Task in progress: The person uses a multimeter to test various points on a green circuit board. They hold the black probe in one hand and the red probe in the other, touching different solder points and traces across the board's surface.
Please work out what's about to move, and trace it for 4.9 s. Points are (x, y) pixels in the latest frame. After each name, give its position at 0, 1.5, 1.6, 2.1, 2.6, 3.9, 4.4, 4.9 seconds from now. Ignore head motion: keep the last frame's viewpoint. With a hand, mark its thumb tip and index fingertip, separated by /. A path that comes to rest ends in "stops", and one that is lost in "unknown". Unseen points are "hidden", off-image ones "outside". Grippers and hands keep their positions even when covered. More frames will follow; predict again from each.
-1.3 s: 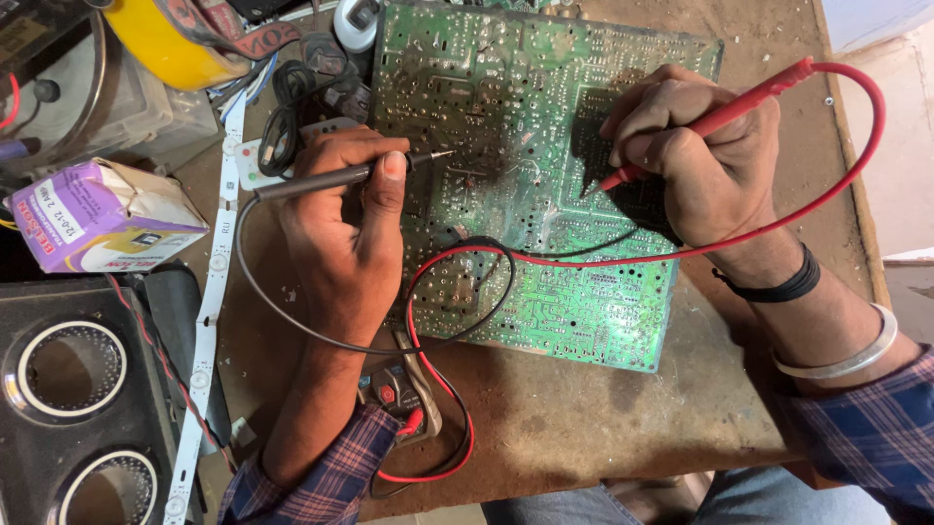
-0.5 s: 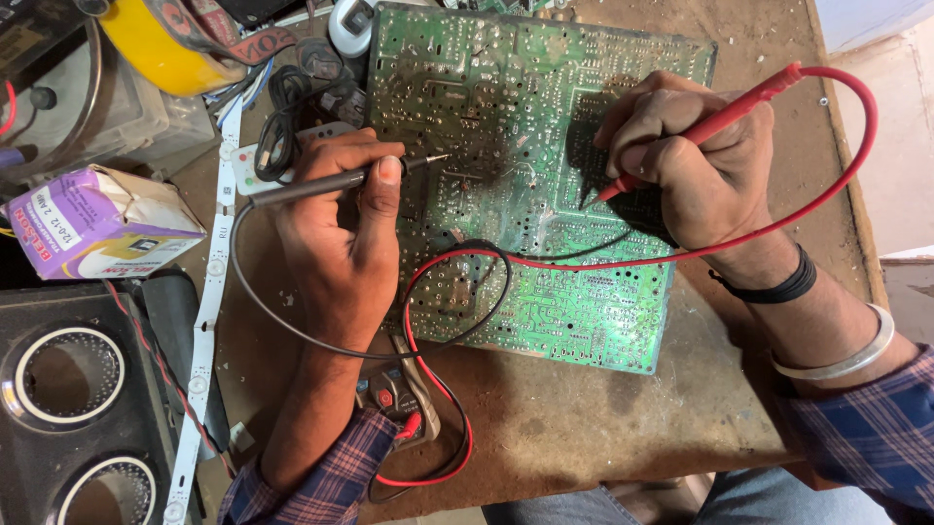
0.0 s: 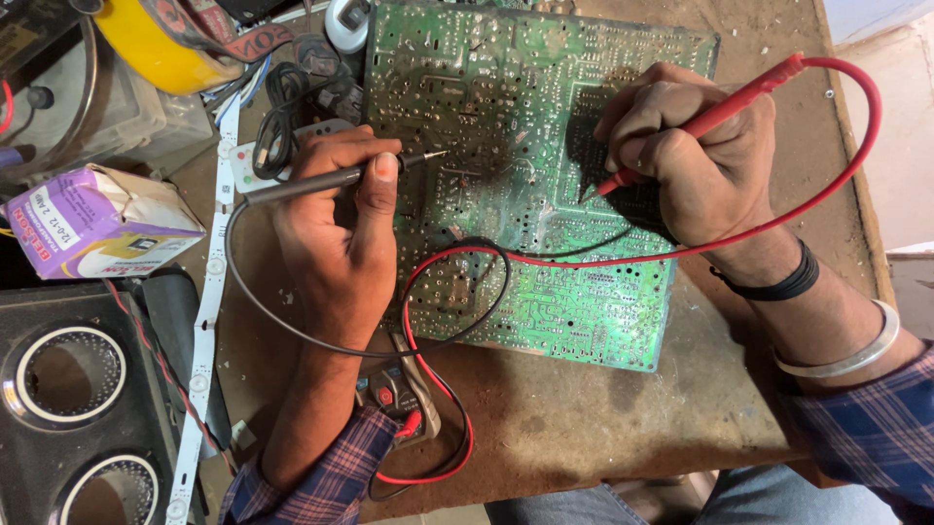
red multimeter probe: (698, 124) (686, 137) (688, 136) (689, 136) (709, 117) (696, 126) (676, 139) (670, 133)
right hand: (654, 143)/(633, 162) (635, 160)/(618, 170) (636, 156)/(621, 169) (642, 157)/(623, 169) (661, 135)/(637, 147) (648, 143)/(621, 149) (623, 154)/(608, 170) (601, 130)/(577, 129)

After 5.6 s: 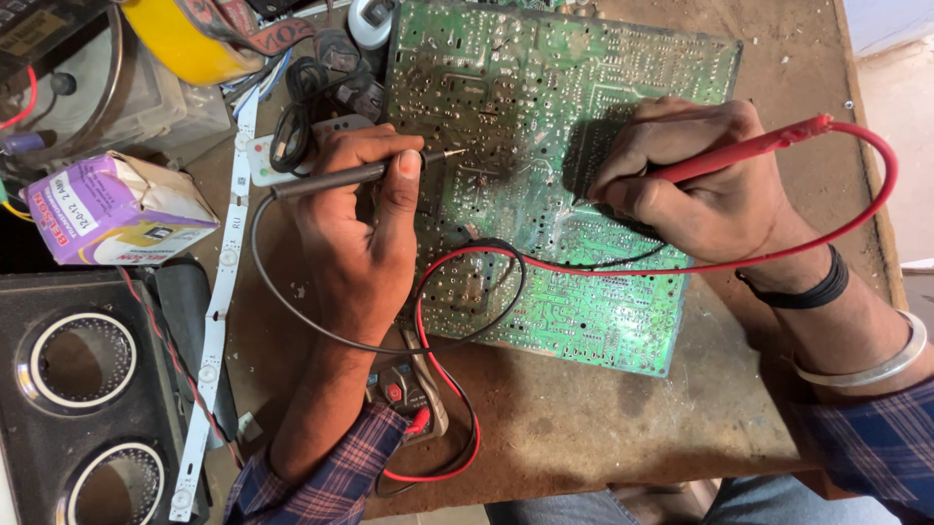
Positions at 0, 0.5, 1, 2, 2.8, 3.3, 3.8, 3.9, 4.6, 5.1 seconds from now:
red multimeter probe: (705, 162) (694, 168) (703, 163) (666, 164) (628, 155) (619, 159) (613, 155) (617, 153) (595, 147) (584, 145)
right hand: (630, 188)/(613, 192) (608, 198)/(596, 191) (617, 191)/(600, 186) (582, 177)/(576, 157) (576, 166)/(583, 145) (575, 168)/(570, 135) (581, 162)/(573, 123) (583, 159)/(595, 126) (581, 162)/(577, 135) (567, 163)/(552, 123)

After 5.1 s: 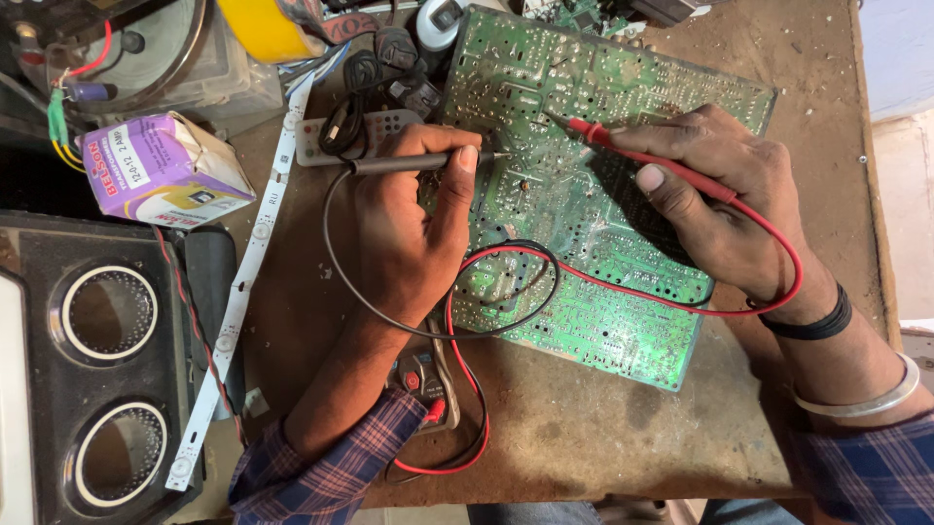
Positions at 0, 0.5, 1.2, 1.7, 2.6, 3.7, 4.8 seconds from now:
right hand: (628, 172)/(614, 134) (636, 179)/(614, 140) (628, 180)/(613, 140) (634, 182)/(619, 144) (629, 173)/(611, 137) (623, 174)/(609, 137) (631, 185)/(620, 154)

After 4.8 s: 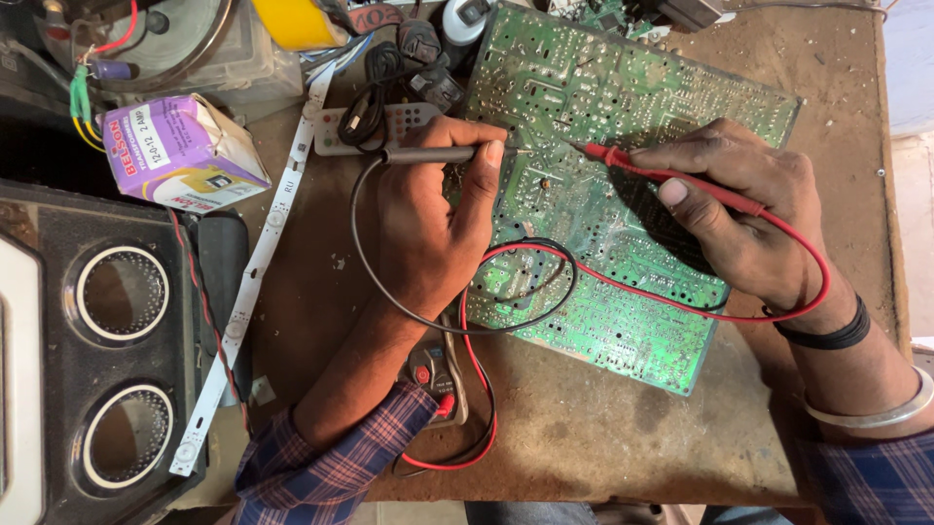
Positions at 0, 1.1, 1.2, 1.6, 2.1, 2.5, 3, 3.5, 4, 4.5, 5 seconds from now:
right hand: (658, 188)/(646, 157) (655, 187)/(646, 155) (655, 184)/(645, 152) (663, 181)/(649, 148) (662, 174)/(644, 141) (659, 177)/(642, 139) (664, 177)/(643, 146) (659, 181)/(641, 144) (659, 179)/(639, 145) (656, 176)/(638, 143) (664, 180)/(645, 148)

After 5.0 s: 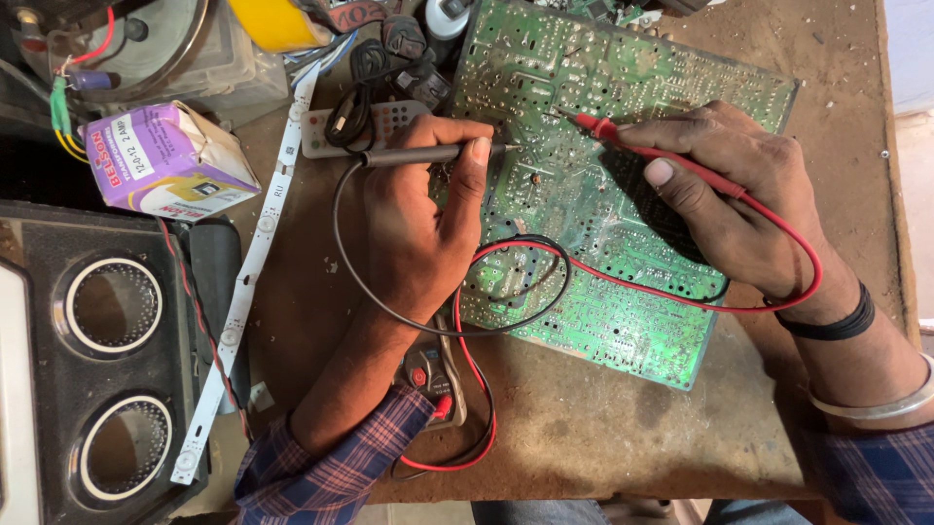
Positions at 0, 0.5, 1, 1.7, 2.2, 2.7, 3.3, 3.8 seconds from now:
red multimeter probe: (655, 153) (662, 159) (666, 166) (695, 149) (705, 147) (725, 155) (721, 201) (683, 194)
right hand: (652, 170)/(631, 137) (657, 168)/(641, 140) (658, 169)/(644, 148) (675, 150)/(679, 126) (673, 156)/(694, 130) (709, 139)/(676, 116) (669, 182)/(645, 172) (627, 187)/(653, 174)

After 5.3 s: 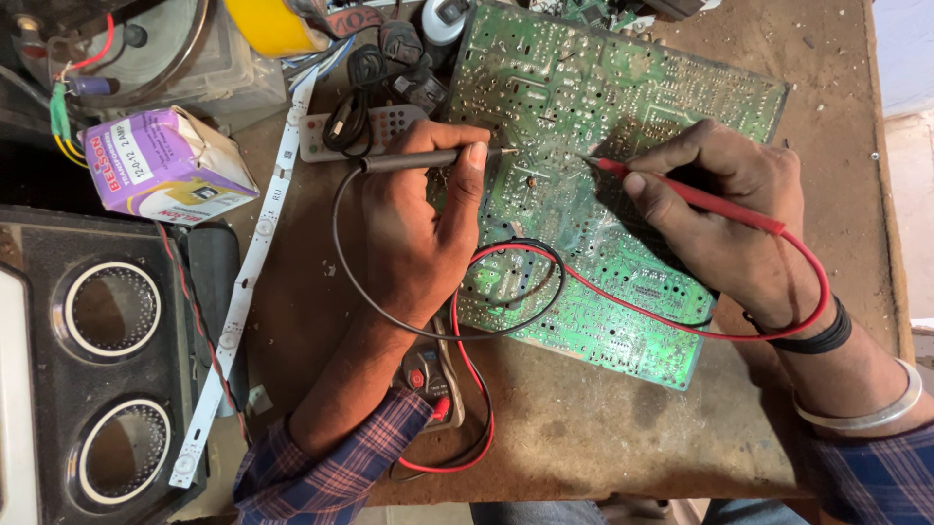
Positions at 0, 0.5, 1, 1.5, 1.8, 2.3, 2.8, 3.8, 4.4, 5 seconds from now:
red multimeter probe: (684, 193) (676, 199) (675, 197) (673, 193) (672, 196) (668, 197) (668, 193) (699, 171) (733, 198) (732, 174)
right hand: (629, 176)/(644, 172) (622, 191)/(633, 184) (619, 188)/(635, 182) (621, 187)/(635, 176) (618, 193)/(635, 183) (613, 197)/(624, 181) (614, 192)/(628, 178) (649, 158)/(665, 141) (676, 178)/(656, 165) (710, 143)/(664, 129)

